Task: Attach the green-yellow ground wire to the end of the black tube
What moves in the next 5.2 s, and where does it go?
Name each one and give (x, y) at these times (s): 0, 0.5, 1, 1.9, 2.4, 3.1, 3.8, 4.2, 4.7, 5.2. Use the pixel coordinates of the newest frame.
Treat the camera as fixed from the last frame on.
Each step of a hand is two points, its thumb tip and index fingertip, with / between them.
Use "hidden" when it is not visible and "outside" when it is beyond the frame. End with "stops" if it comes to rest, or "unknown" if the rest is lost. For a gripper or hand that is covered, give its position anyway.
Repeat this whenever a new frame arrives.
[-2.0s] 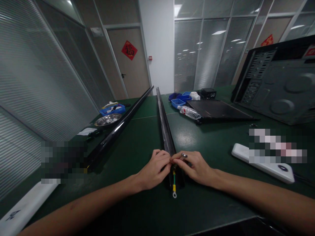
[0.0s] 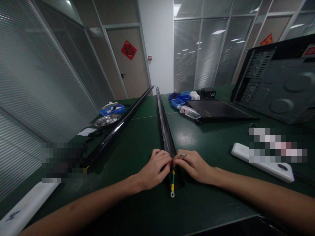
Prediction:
left hand: (171, 165)/(172, 170) (170, 164)/(172, 170) (170, 165)/(171, 170) (170, 165)/(172, 171) (170, 165)/(172, 170) (170, 164)/(172, 170) (170, 164)/(171, 170) (170, 165)/(170, 171) (171, 164)/(171, 169) (174, 163)/(176, 164)
right hand: (176, 161)/(174, 167) (176, 161)/(175, 167) (176, 160)/(176, 167) (177, 161)/(177, 167) (178, 159)/(176, 166) (177, 160)/(175, 165) (176, 162)/(174, 166) (176, 162)/(174, 167) (176, 162)/(173, 165) (177, 158)/(170, 157)

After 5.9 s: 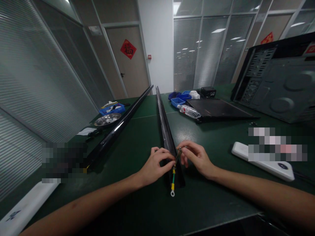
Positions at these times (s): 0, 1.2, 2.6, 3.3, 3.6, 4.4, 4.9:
green-yellow ground wire: (174, 178) (175, 179) (179, 179) stops

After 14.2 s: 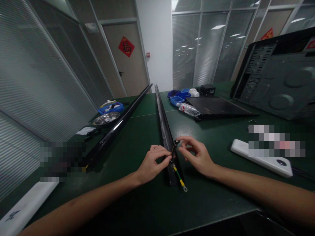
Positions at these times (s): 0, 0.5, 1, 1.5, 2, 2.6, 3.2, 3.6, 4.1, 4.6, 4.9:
small metal wrench: (175, 147) (173, 147) (179, 148) (178, 147) (176, 152) (176, 154) (177, 156) (176, 157) (176, 154) stops
right hand: (180, 149)/(176, 141) (182, 145)/(176, 144) (179, 151)/(174, 153) (180, 146)/(177, 146) (177, 140)/(173, 148) (177, 145)/(176, 152) (180, 147)/(179, 156) (177, 150)/(176, 158) (177, 149)/(174, 156) (180, 146)/(177, 149) (180, 146)/(176, 149)

